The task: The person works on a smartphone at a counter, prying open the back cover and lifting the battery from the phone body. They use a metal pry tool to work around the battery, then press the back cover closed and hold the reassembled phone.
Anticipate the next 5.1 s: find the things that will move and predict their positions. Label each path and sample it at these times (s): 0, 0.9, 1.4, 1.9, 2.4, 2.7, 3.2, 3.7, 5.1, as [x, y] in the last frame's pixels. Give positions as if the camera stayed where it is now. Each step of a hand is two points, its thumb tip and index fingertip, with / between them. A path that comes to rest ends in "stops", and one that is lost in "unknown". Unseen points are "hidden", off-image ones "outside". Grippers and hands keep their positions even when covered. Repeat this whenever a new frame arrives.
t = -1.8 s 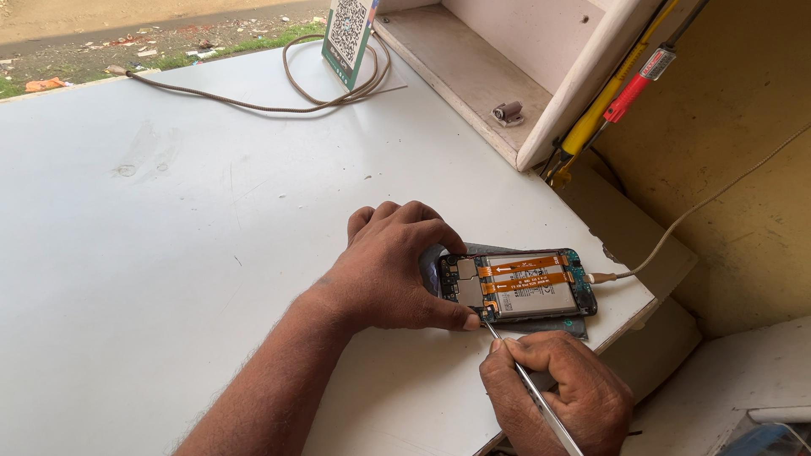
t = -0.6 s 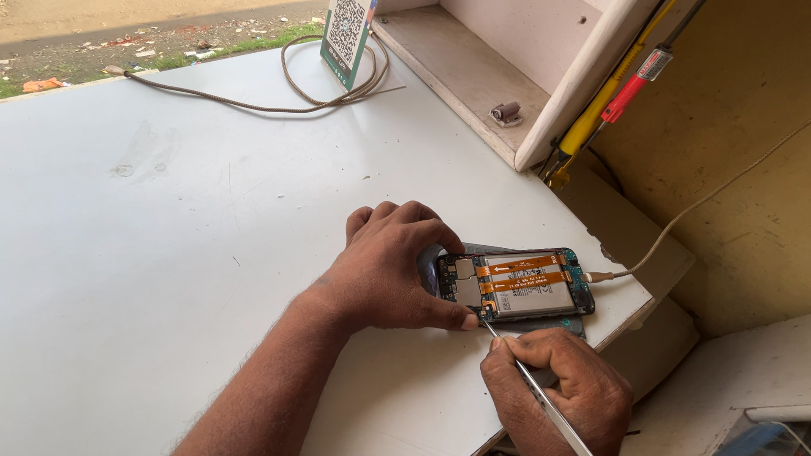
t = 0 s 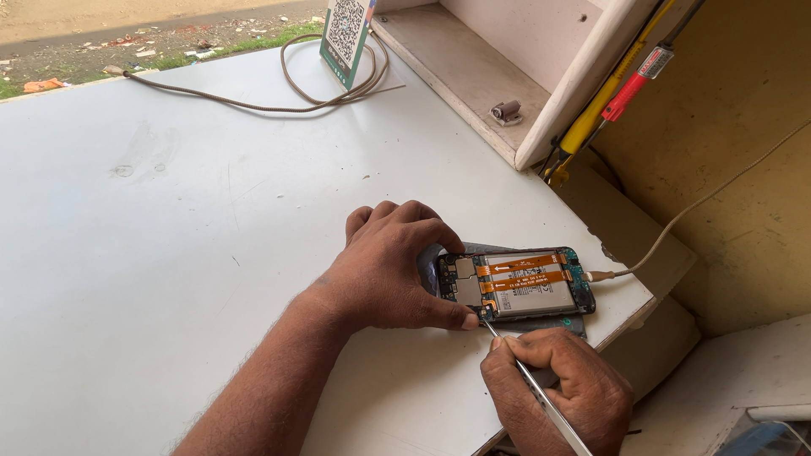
metal tweezers: [539, 391] [540, 392] [539, 392] [539, 391] [538, 391] [538, 391] [540, 392] [566, 382] [525, 385]
right hand: [494, 345]/[507, 349] [495, 345]/[506, 350] [494, 347]/[505, 351] [495, 345]/[506, 349] [496, 346]/[506, 350] [495, 346]/[506, 350] [495, 346]/[507, 350] [544, 366]/[541, 341] [505, 384]/[498, 361]

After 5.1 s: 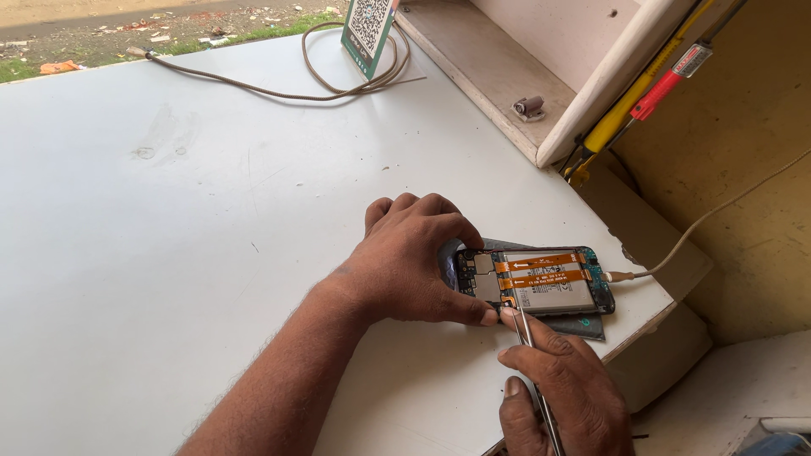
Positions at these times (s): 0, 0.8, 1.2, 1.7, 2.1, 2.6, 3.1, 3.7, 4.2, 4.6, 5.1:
metal tweezers: [537, 384] [515, 392] [550, 391] [540, 383] [389, 402] hidden hidden hidden hidden [469, 370] [547, 369]
right hand: [518, 381]/[511, 359] [502, 384]/[497, 360] [523, 382]/[521, 354] [521, 387]/[508, 358] [400, 436]/[375, 387] [290, 445]/[264, 407] [223, 427]/[202, 380] [167, 420]/[151, 370] [227, 390]/[221, 348] [454, 361]/[453, 334] [522, 346]/[537, 326]

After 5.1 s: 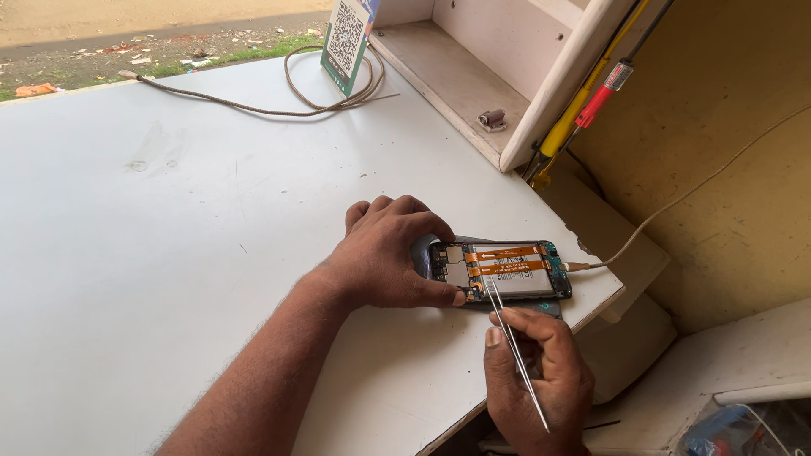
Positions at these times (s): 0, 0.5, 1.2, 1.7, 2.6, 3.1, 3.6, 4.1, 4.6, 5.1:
metal tweezers: [516, 353] [517, 371] [510, 373] [511, 373] [511, 373] [512, 374] [498, 383] [494, 393] [493, 394] [528, 382]
right hand: [493, 334]/[506, 315] [491, 341]/[498, 327] [487, 338]/[493, 325] [486, 340]/[492, 324] [485, 341]/[493, 324] [484, 340]/[490, 326] [479, 355]/[487, 335] [473, 370]/[471, 355] [473, 372]/[475, 348] [513, 348]/[510, 338]

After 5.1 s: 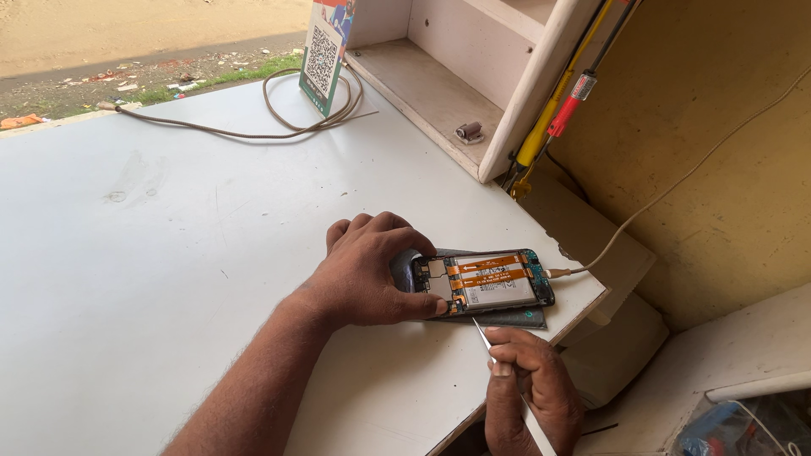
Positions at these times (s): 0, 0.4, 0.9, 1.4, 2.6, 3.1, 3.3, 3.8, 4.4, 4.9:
metal tweezers: [518, 391] [517, 390] [535, 382] [533, 383] [537, 374] [541, 372] [537, 371] stops
right hand: [502, 358]/[499, 348] [500, 352]/[492, 346] [516, 348]/[502, 345] [512, 353]/[501, 347] [511, 342]/[499, 336] [514, 342]/[502, 334] [507, 343]/[497, 335] [498, 341]/[489, 330] [510, 338]/[499, 331] [503, 343]/[494, 332]

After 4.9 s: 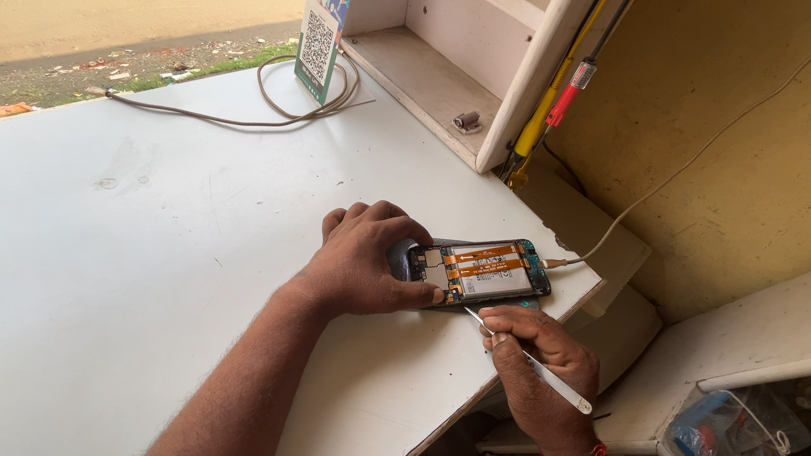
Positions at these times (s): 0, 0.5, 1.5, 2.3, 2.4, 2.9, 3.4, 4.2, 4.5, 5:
metal tweezers: [528, 358] [526, 358] [527, 355] [525, 349] [526, 349] [536, 359] [529, 358] [536, 365] [535, 359] [527, 380]
right hand: [498, 333]/[489, 322] [492, 333]/[486, 322] [501, 329]/[491, 319] [490, 326]/[483, 312] [490, 325]/[482, 310] [505, 330]/[496, 323] [496, 329]/[490, 320] [512, 329]/[500, 326] [507, 325]/[496, 324] [496, 349]/[488, 341]

